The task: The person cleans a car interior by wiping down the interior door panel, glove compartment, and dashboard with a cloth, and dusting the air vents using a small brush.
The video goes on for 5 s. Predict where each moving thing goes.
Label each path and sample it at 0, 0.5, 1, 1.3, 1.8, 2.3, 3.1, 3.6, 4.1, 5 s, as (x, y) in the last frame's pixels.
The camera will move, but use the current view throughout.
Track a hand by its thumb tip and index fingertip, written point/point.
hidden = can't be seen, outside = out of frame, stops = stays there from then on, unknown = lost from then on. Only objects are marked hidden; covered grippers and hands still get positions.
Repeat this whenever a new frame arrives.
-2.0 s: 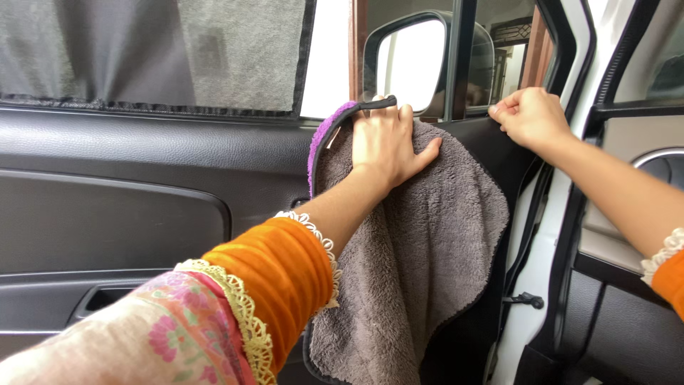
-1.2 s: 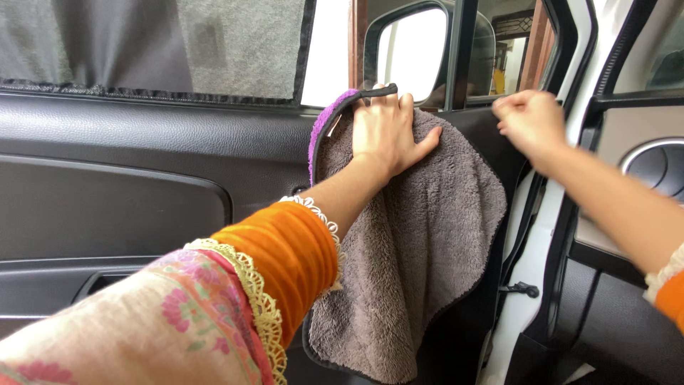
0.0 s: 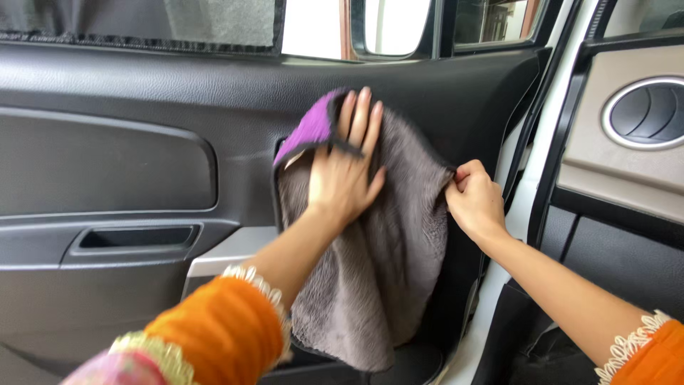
grey and purple microfiber cloth: (363, 222) (311, 261) (279, 282) (257, 279) (247, 280) (228, 277) (218, 279) (168, 278) (219, 280) (203, 277)
left hand: (382, 175)/(373, 106) (311, 228)/(293, 172) (284, 246)/(268, 216) (255, 238)/(238, 211) (251, 226)/(228, 211) (208, 231)/(172, 211) (243, 232)/(187, 204) (164, 215)/(100, 208) (249, 236)/(200, 208) (237, 225)/(187, 201)
right hand: (448, 180)/(457, 181) (390, 199)/(399, 202) (295, 226)/(309, 230) (278, 224)/(293, 221) (275, 232)/(288, 219) (271, 235)/(286, 217) (251, 243)/(261, 218) (254, 224)/(262, 221) (265, 225)/(268, 222) (267, 227)/(269, 225)

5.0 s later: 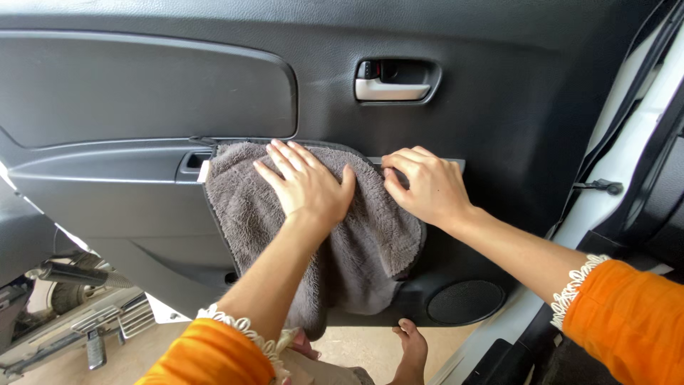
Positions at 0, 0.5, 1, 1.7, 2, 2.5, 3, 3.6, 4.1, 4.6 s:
grey and purple microfiber cloth: (312, 222) (181, 234) (255, 230) (158, 242) (222, 230) (335, 234) (334, 239) (412, 234) (396, 240) (426, 246)
left hand: (345, 166)/(288, 138) (176, 158)/(112, 151) (260, 163)/(199, 149) (137, 167)/(69, 171) (248, 163)/(186, 153) (372, 173)/(324, 148) (366, 176)/(329, 158) (408, 186)/(377, 176) (349, 162)/(340, 166) (401, 182)/(394, 171)
right hand: (388, 170)/(388, 167) (385, 170)/(385, 172) (387, 169)/(383, 171) (384, 171)/(384, 177) (389, 168)/(390, 173) (397, 172)/(391, 166) (396, 189)/(394, 176) (433, 167)/(445, 147) (362, 216)/(378, 168) (437, 193)/(440, 168)

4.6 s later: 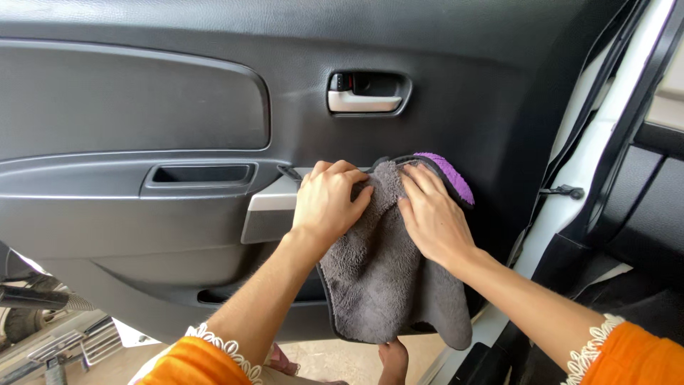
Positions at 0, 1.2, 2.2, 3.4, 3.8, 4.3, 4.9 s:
grey and purple microfiber cloth: (393, 251) outside outside outside outside outside outside
left hand: (368, 189)/(362, 178) outside outside outside outside outside outside
right hand: (403, 200)/(406, 175) outside outside outside outside outside outside

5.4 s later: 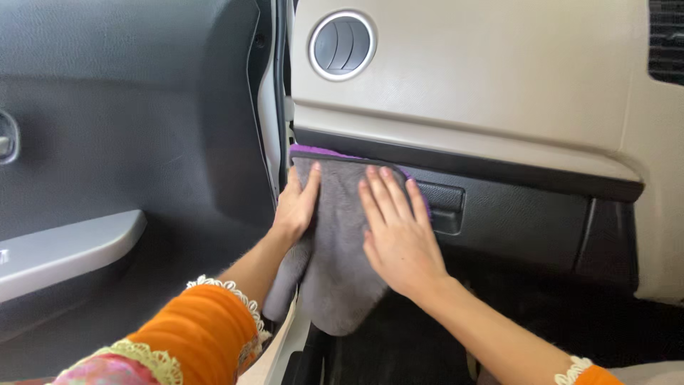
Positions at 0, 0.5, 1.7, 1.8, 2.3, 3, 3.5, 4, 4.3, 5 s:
grey and purple microfiber cloth: (344, 235) (308, 243) (300, 262) (309, 266) (350, 270) (404, 271) (436, 277) (529, 318) (457, 270) (428, 259)
left hand: (316, 166)/(303, 162) (286, 165)/(312, 177) (280, 178)/(314, 187) (285, 181)/(323, 190) (296, 218)/(326, 212) (285, 201)/(317, 218) (319, 218)/(341, 243) (353, 230)/(380, 252) (345, 231)/(368, 260) (324, 233)/(349, 258)
right hand: (367, 233)/(366, 180) (306, 216)/(301, 195) (310, 202)/(295, 176) (308, 209)/(296, 191) (316, 325)/(304, 327) (437, 233)/(396, 220) (470, 241)/(428, 223) (573, 261)/(532, 236) (493, 233)/(453, 213) (452, 230)/(414, 213)

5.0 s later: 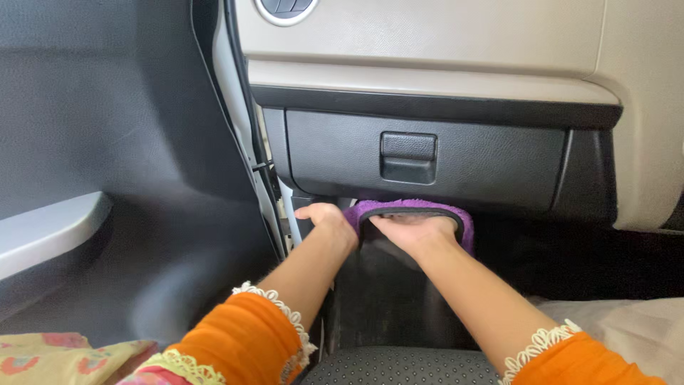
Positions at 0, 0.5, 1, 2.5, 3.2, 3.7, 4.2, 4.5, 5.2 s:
grey and purple microfiber cloth: (411, 230) (478, 261) (500, 263) outside outside (635, 243) (624, 235) (619, 234) (616, 239)
left hand: (300, 213)/(330, 236) (430, 218)/(448, 252) (455, 213)/(465, 227) outside (626, 249)/(606, 258) (596, 221)/(589, 226) (587, 217)/(580, 208) (582, 219)/(575, 213) (570, 228)/(566, 228)
right hand: (435, 197)/(393, 182) (472, 225)/(448, 212) (518, 221)/(481, 212) outside outside (594, 240)/(596, 241) (570, 248)/(578, 235) (558, 240)/(569, 231) (559, 239)/(575, 234)

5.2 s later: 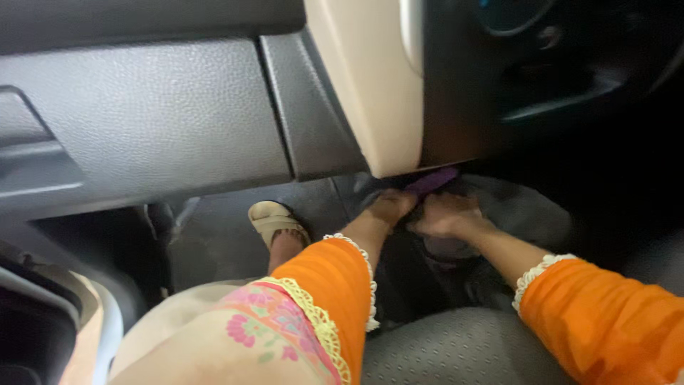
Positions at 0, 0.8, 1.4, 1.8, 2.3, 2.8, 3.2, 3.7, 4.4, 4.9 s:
grey and purple microfiber cloth: (476, 209) (489, 214) (467, 204) (462, 202) (491, 220) (484, 221) (496, 229) (480, 212) (425, 220) (423, 214)
left hand: (421, 206)/(419, 202) (412, 232)/(415, 227) (397, 219)/(408, 207) (396, 220)/(402, 202) (407, 232)/(418, 222) (409, 241)/(418, 226) (409, 234)/(416, 223) (391, 217)/(391, 214) (383, 225)/(374, 223) (417, 239)/(406, 214)
right hand: (408, 230)/(430, 210) (460, 213)/(479, 207) (412, 221)/(420, 216) (412, 218)/(418, 211) (432, 221)/(459, 220) (465, 267)/(467, 232) (465, 247)/(471, 233) (452, 217)/(472, 187) (411, 265)/(398, 257) (423, 245)/(423, 237)

